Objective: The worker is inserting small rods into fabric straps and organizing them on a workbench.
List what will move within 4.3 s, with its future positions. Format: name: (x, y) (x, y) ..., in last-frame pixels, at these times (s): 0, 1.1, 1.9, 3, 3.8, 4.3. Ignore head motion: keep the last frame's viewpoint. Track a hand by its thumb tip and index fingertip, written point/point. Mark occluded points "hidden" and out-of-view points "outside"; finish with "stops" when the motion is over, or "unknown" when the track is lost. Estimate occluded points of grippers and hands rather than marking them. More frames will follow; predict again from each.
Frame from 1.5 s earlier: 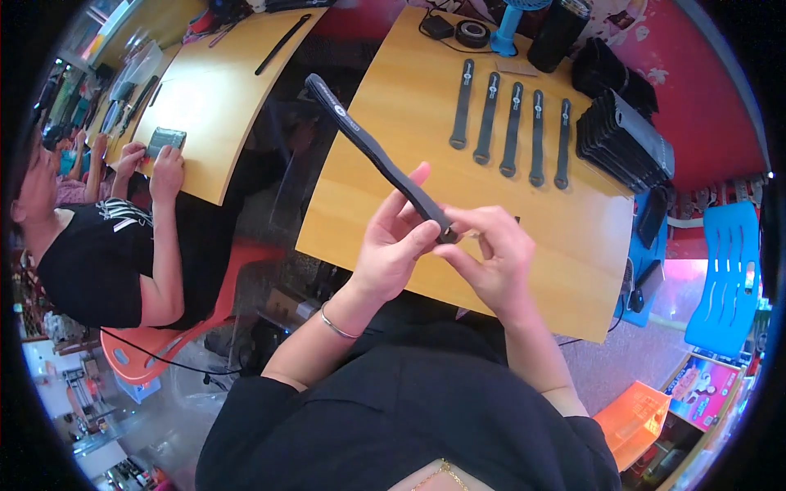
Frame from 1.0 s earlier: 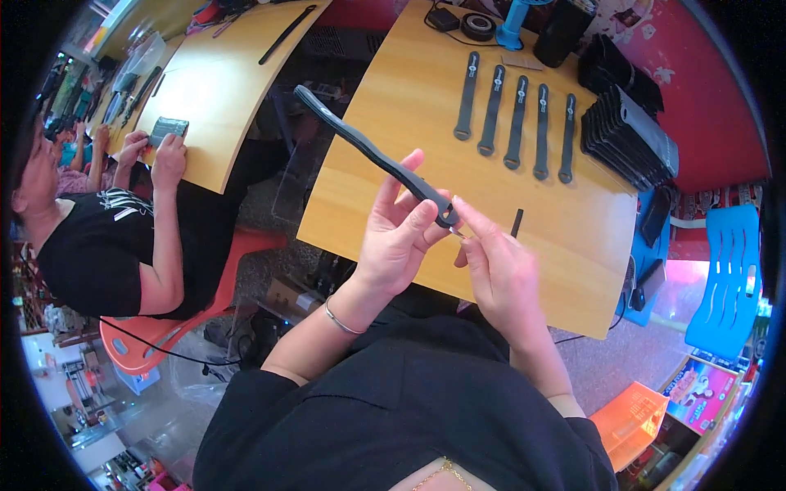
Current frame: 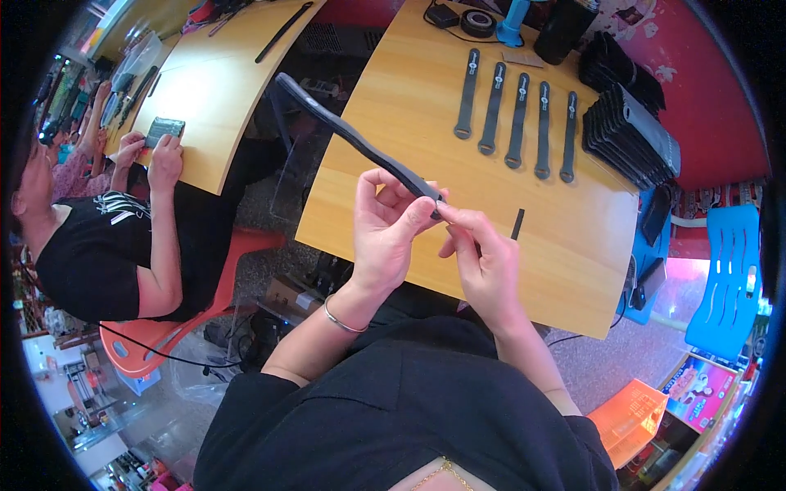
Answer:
stack of black fabric straps: (361, 144) (392, 114) (397, 135) (423, 155) (471, 189) (382, 191)
left hand: (433, 201)/(414, 175) (418, 206)/(415, 184) (410, 218)/(421, 206) (420, 246)/(429, 236) (420, 258)/(421, 246) (425, 232)/(437, 219)
right hand: (453, 230)/(445, 203) (444, 220)/(430, 204) (432, 246)/(434, 194) (427, 261)/(432, 209) (498, 188)/(505, 193) (433, 241)/(440, 235)

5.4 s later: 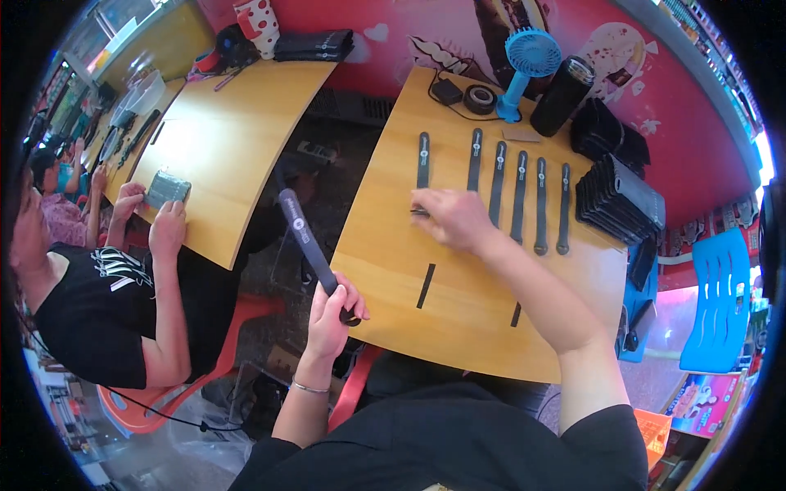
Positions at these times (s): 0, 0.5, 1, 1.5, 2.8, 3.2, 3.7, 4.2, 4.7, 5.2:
stack of black fabric straps: (314, 254) (34, 188) hidden hidden (389, 251) (392, 248) (389, 247) (388, 245) (391, 241) (428, 206)
black fabric strap with logo: (422, 172) (446, 166) (457, 175) stops
small thin metal rod: hidden hidden hidden hidden (491, 323) (475, 317) (471, 315) (474, 312) (470, 307) hidden
left hand: (343, 282)/(348, 284) (201, 476)/(148, 224) unknown
right hand: (422, 210)/(427, 197) (447, 189)/(450, 172) (512, 235)/(513, 223) (451, 191)/(446, 189) (498, 322)/(494, 282) (479, 323)/(486, 283) (482, 318)/(474, 290) (481, 317)/(476, 285) (474, 312)/(472, 284) (473, 303)/(470, 281)

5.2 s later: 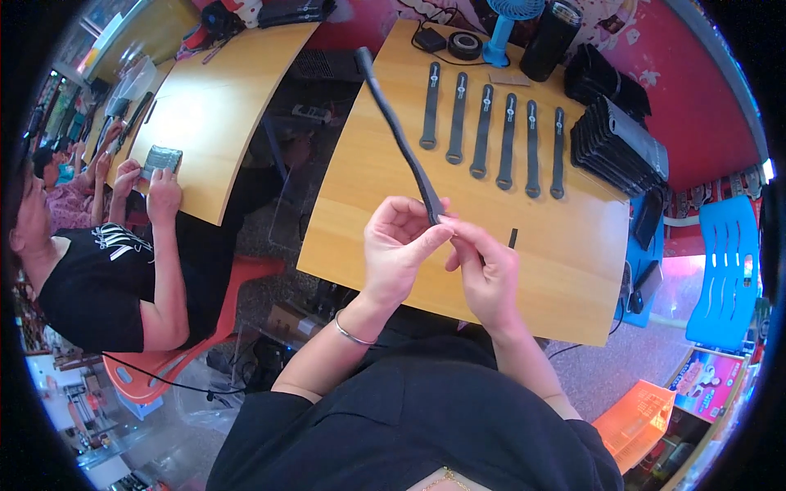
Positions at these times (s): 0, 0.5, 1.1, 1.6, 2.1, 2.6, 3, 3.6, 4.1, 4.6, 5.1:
stack of black fabric straps: (400, 137) (413, 144) (438, 149) (439, 178) (418, 169) (387, 226) (417, 218) (375, 257) (305, 189) (314, 186) (372, 173)
black fabric strap with logo: hidden hidden hidden hidden hidden hidden hidden (588, 124) (392, 100) (401, 95) (404, 98)
small thin metal rod: hidden hidden (473, 240) (484, 236) (496, 232) (567, 193) (628, 156) (702, 105) (634, 153) (544, 207) (464, 250)
left hand: (447, 224)/(428, 212) (451, 223)/(447, 229) (437, 248)/(413, 253) (453, 255)/(436, 266) (443, 266)/(430, 268) (431, 308)/(455, 218) (438, 288)/(454, 226) (342, 302)/(364, 305) (308, 221)/(337, 205) (327, 208)/(346, 185) (392, 204)/(408, 175)
right hand: (455, 241)/(448, 215) (459, 236)/(450, 217) (482, 239)/(468, 226) (452, 271)/(464, 231) (473, 235)/(467, 235) (439, 293)/(434, 280) (441, 283)/(432, 269) (666, 85)/(655, 67) (402, 127)/(397, 119) (402, 140)/(403, 122) (466, 252)/(459, 213)

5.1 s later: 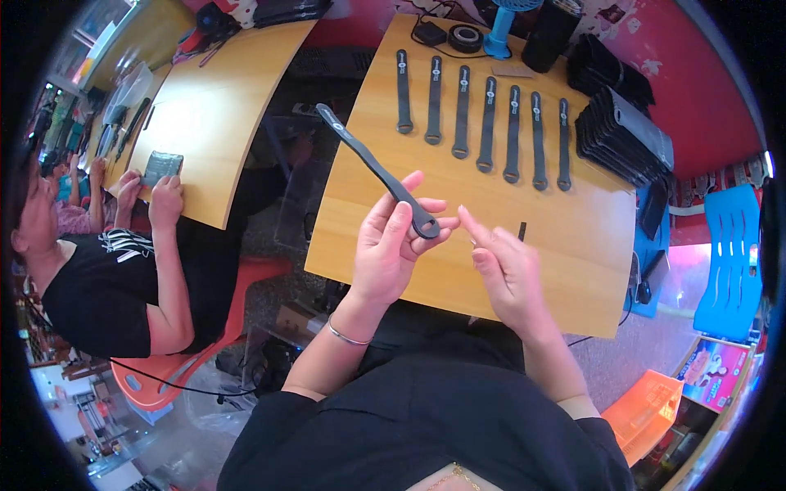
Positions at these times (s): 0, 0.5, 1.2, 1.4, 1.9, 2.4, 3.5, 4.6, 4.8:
stack of black fabric straps: (378, 169) (392, 184) (394, 187) (389, 188) (379, 179) (397, 159) (365, 191) (363, 216) (368, 226)
small thin metal rod: (474, 244) (478, 257) (478, 258) (475, 257) hidden hidden (472, 235) (467, 225) (465, 226)
left hand: (400, 200)/(415, 170) (446, 225)/(450, 186) (449, 228)/(453, 194) (443, 228)/(449, 195) (450, 227)/(444, 191) (454, 223)/(442, 212) (453, 223)/(445, 189) (460, 220)/(450, 193) (457, 210)/(451, 187)
right hand: (476, 246)/(468, 208) (487, 262)/(482, 226) (489, 262)/(476, 233) (486, 261)/(472, 233) (479, 255)/(465, 231) (474, 241)/(467, 222) (481, 241)/(476, 219) (481, 237)/(474, 210) (481, 234)/(472, 211)

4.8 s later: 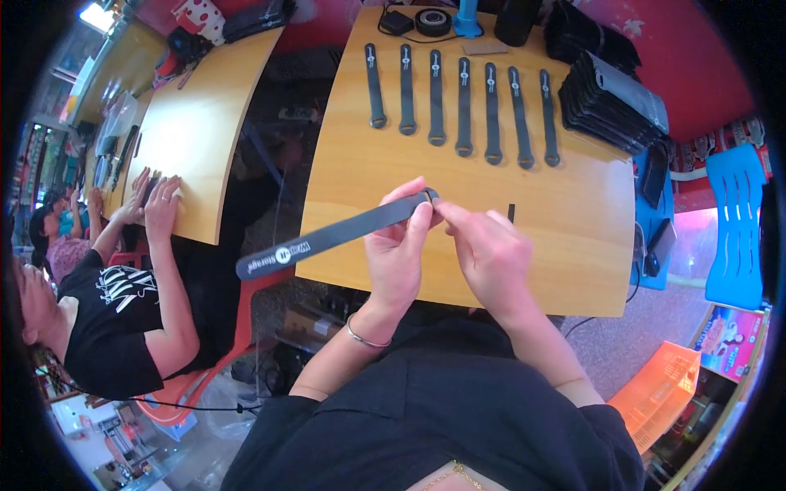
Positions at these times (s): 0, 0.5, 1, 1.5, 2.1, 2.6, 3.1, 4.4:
stack of black fabric straps: (341, 231) (330, 228) (326, 231) (328, 262) (318, 256) (338, 171) (406, 142) (441, 187)
small thin metal rod: (443, 219) (441, 220) (424, 221) (421, 222) (420, 226) (436, 224) (438, 226) hidden
left hand: (432, 204)/(424, 180) (423, 199)/(428, 179) (409, 203)/(409, 170) (408, 209)/(401, 172) (406, 212)/(405, 178) (427, 219)/(384, 172) (430, 230)/(403, 165) (438, 262)/(415, 180)
right hand: (463, 225)/(449, 203) (449, 226)/(443, 206) (440, 225)/(444, 198) (438, 228)/(430, 201) (435, 228)/(422, 205) (440, 225)/(431, 215) (444, 226)/(435, 222) (450, 268)/(455, 226)

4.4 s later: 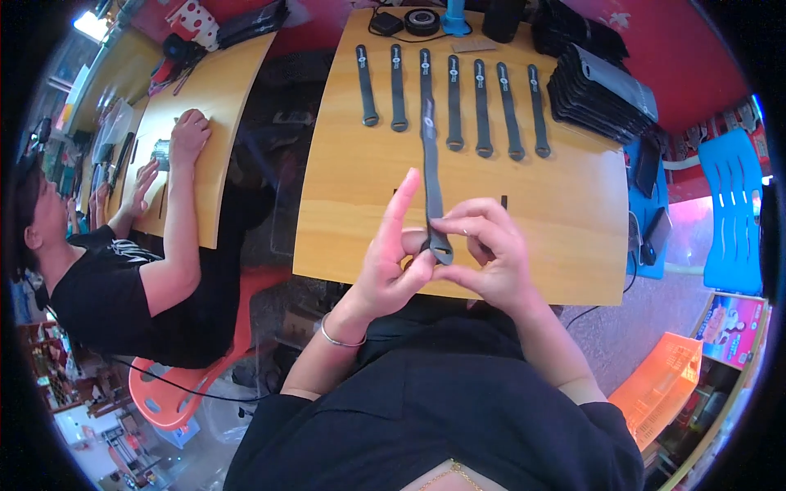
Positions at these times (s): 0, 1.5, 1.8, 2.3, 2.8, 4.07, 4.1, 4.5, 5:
stack of black fabric straps: (432, 178) (392, 193) (399, 186) (399, 190) (394, 189) (431, 150) (428, 155) (418, 149) (426, 153)
black fabric strap with logo: hidden (611, 182) (564, 184) stops
small thin metal rod: hidden hidden hidden (486, 249) (476, 244) (471, 227) (471, 228) (467, 226) hidden
left hand: (432, 250)/(408, 172) (398, 229)/(420, 237) (416, 202)/(445, 197) (428, 200)/(443, 193) (425, 199)/(437, 191) (463, 222)/(464, 206) (462, 222)/(463, 207) (456, 218)/(462, 211) (454, 216)/(457, 212)
right hand: (444, 256)/(447, 214) (621, 208)/(621, 199) (560, 226)/(562, 212) (495, 255)/(493, 212) (484, 251)/(480, 212) (477, 233)/(469, 215) stops

